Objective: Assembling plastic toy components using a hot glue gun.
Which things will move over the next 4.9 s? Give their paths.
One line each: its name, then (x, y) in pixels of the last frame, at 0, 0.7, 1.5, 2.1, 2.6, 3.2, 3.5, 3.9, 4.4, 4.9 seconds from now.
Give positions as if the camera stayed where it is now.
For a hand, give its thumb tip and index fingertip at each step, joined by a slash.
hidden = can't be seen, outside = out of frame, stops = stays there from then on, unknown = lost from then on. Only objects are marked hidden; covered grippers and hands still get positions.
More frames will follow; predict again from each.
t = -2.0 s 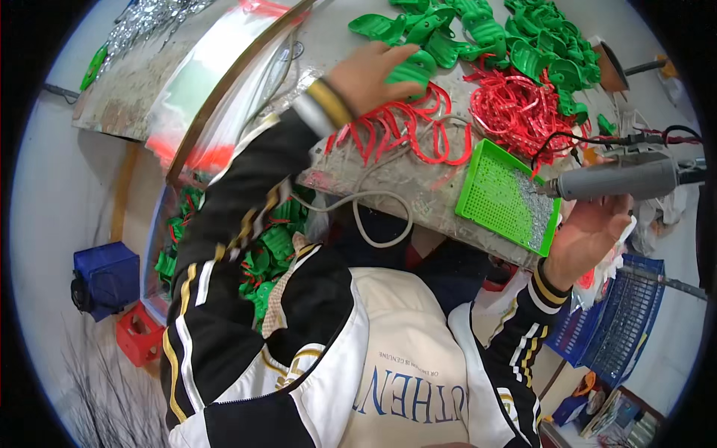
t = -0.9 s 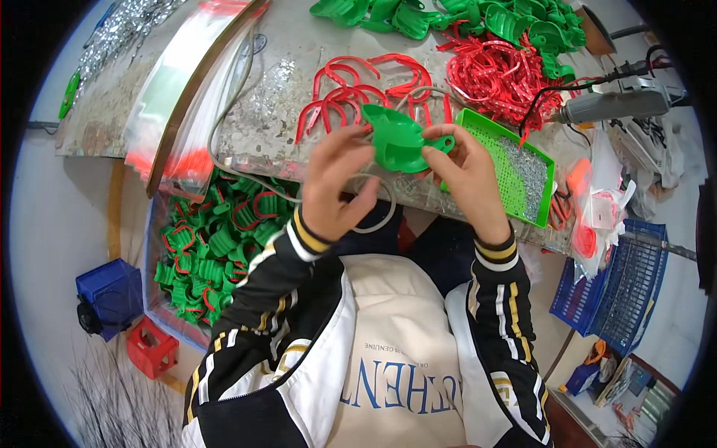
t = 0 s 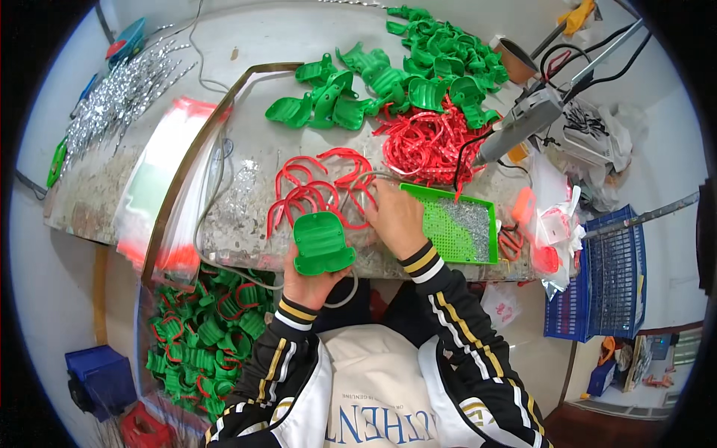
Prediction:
green plastic toy jaw shell: (322, 243) (368, 244) (373, 248) (393, 265) (419, 273) (421, 272) (417, 275) (415, 282) (400, 283) (403, 277)
red U-shaped toy teeth strip: (358, 197) (367, 208) (366, 245) (401, 243) (426, 248) (421, 253) (416, 253) (413, 254) (399, 249) (406, 243)
left hand: (289, 240)/(326, 226) (337, 232)/(375, 224) (342, 240)/(377, 231) (378, 267)/(387, 239) (412, 279)/(409, 243) (424, 289)/(406, 244) (421, 296)/(402, 248) (408, 293)/(409, 254) (370, 272)/(419, 265) (379, 269)/(420, 262)
right hand: (374, 204)/(377, 189) (381, 200)/(383, 189) (391, 225)/(390, 216) (418, 244)/(415, 238) (434, 253)/(429, 247) (435, 255)/(433, 249) (431, 259)/(429, 252) (433, 264)/(431, 246) (426, 269)/(418, 244) (474, 226)/(489, 204)

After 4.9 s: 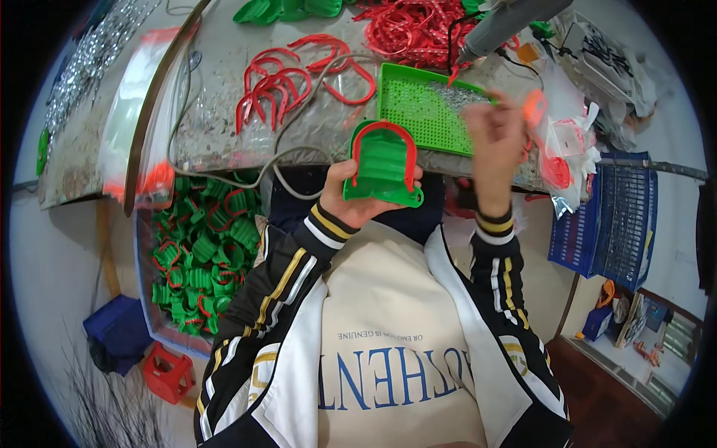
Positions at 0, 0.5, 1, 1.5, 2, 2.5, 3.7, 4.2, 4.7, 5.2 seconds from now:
green plastic toy jaw shell: (382, 166) (398, 178) (401, 180) (392, 170) hidden hidden (372, 155) (362, 152) stops
red U-shaped toy teeth strip: (384, 127) (402, 142) (407, 146) (395, 137) hidden hidden (373, 120) (362, 119) stops
gray electric screwdriver: (510, 22) (522, 51) (518, 65) (474, 74) (470, 74) (486, 76) (497, 69) (460, 65) (463, 69) (476, 71)
left hand: (349, 155)/(405, 150) (373, 161)/(421, 167) (379, 164)/(424, 172) (366, 155)/(414, 161) unknown
right hand: (469, 112)/(489, 90) (509, 39)/(488, 5) (476, 52)/(468, 40) (431, 66)/(437, 61) (424, 71)/(427, 70) (449, 53)/(450, 39) (464, 44)/(467, 33) (419, 59)/(425, 55) (422, 73)/(419, 81) (444, 53)/(450, 44)

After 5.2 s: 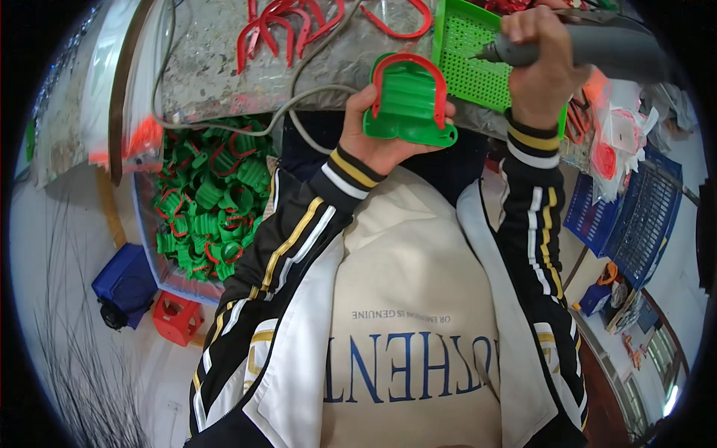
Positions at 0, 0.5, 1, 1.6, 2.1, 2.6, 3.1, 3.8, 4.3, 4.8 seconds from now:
green plastic toy jaw shell: (408, 101) (402, 98) (406, 95) (391, 91) (387, 89) (385, 88) (395, 95) (399, 114) (310, 128) (177, 267)
red U-shaped toy teeth strip: (410, 58) (400, 55) (405, 51) (391, 49) (387, 49) (386, 48) (387, 49) (382, 60) (300, 75) hidden
gray electric screwdriver: (583, 50) (578, 92) (572, 102) (599, 57) (565, 43) (566, 47) (528, 42) (509, 66) (597, 69) (635, 77)
left hand: (363, 78)/(432, 84) (360, 80)/(424, 80) (359, 78)/(418, 73) (346, 75)/(411, 72) (341, 70)/(403, 68) (336, 71)/(401, 66) (354, 71)/(412, 67) (363, 77)/(419, 72) (259, 124)/(325, 86) (177, 265)/(186, 257)
right hand: (546, 12)/(549, 1) (516, 39)/(510, 25) (520, 53)/(505, 35) (555, 21)/(554, 13) (515, 15)/(516, 11) (516, 24)/(516, 22) (442, 2)/outside (416, 21)/(420, 19) unknown

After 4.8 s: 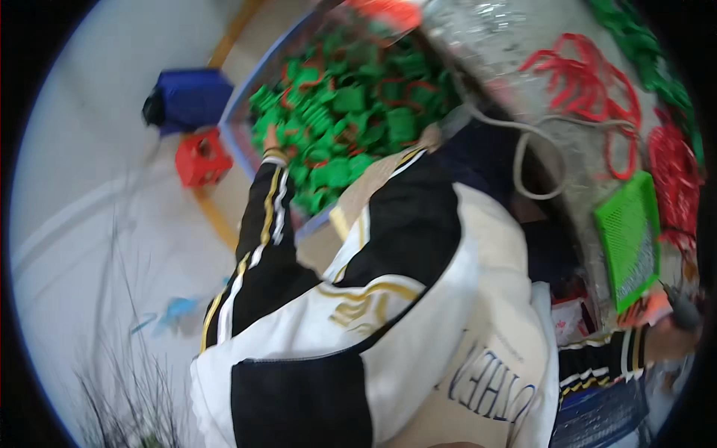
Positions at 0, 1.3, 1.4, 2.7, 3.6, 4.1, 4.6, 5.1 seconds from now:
green plastic toy jaw shell: hidden (614, 187) (610, 183) (578, 171) (587, 183) (588, 188) (578, 193) (569, 206)
red U-shaped toy teeth strip: (606, 170) (606, 170) (606, 170) (616, 161) (607, 183) (604, 183) stops
left hand: (271, 125)/(284, 128) (573, 202)/(596, 181) (581, 192)/(602, 156) (569, 115)/(605, 174) (581, 175)/(597, 152) (582, 185)/(597, 155) (581, 211)/(598, 159) (567, 170)/(589, 208)

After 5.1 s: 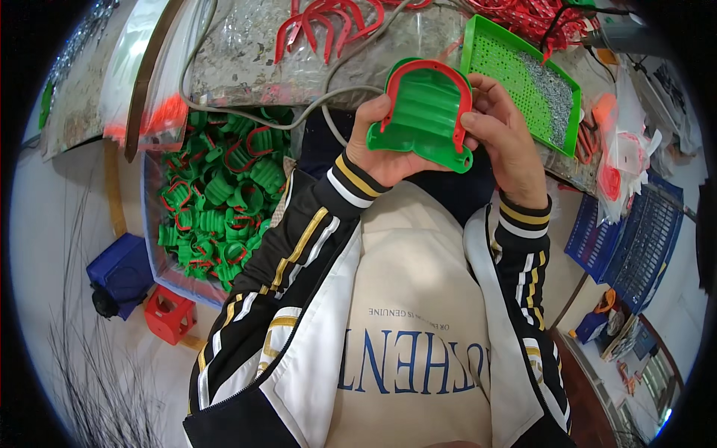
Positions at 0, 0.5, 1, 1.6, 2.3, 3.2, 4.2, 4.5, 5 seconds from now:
green plastic toy jaw shell: (423, 115) (428, 127) (463, 159) (454, 156) (449, 148) (446, 145) (451, 145) (434, 135) (432, 129)
red U-shaped toy teeth strip: (429, 66) (437, 86) (480, 121) (469, 121) (461, 113) (458, 108) (463, 107) (445, 97) (441, 93)
gray electric screwdriver: (630, 39) (630, 39) (589, 32) (611, 73) (581, 69) (599, 97) (594, 117) (618, 85) (574, 63)
left hand: (384, 89)/(450, 96) (388, 107)/(450, 108) (443, 137)/(482, 131) (431, 133)/(477, 147) (423, 126)/(470, 139) (423, 120)/(469, 135) (423, 120)/(471, 134) (399, 108)/(459, 123) (395, 102)/(454, 118)
right hand: (468, 116)/(461, 82) (480, 127)/(483, 97) unknown

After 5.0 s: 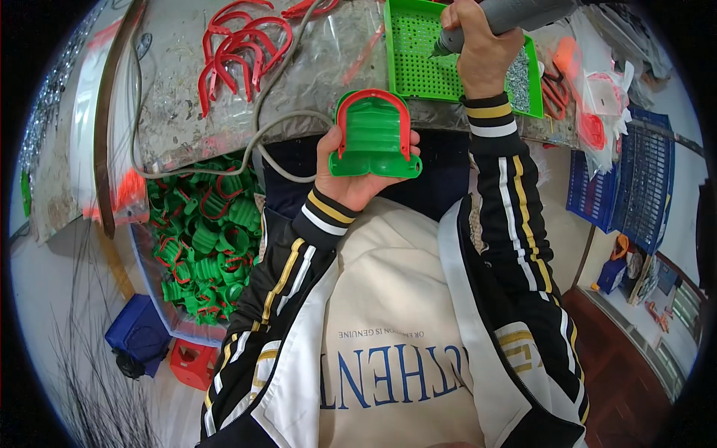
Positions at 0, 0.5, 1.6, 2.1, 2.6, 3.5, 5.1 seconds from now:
green plastic toy jaw shell: (374, 136) (377, 136) (381, 138) (385, 139) (368, 131) (368, 127) (314, 144)
red U-shaped toy teeth strip: (373, 94) (375, 95) (378, 90) (384, 95) (366, 90) (357, 85) (283, 97)
gray electric screwdriver: (513, 13) (524, 15) (536, 121) (610, 56) (520, 7) (483, 37) (319, 178)
left hand: (326, 120)/(396, 115) (330, 120)/(398, 115) (333, 122)/(397, 110) (343, 125)/(404, 118) (316, 117)/(389, 109) (324, 109)/(387, 99) (282, 158)/(285, 80)
right hand: outside outside (474, 87)/(469, 58) (552, 35)/(534, 14) outside (402, 14)/outside unknown

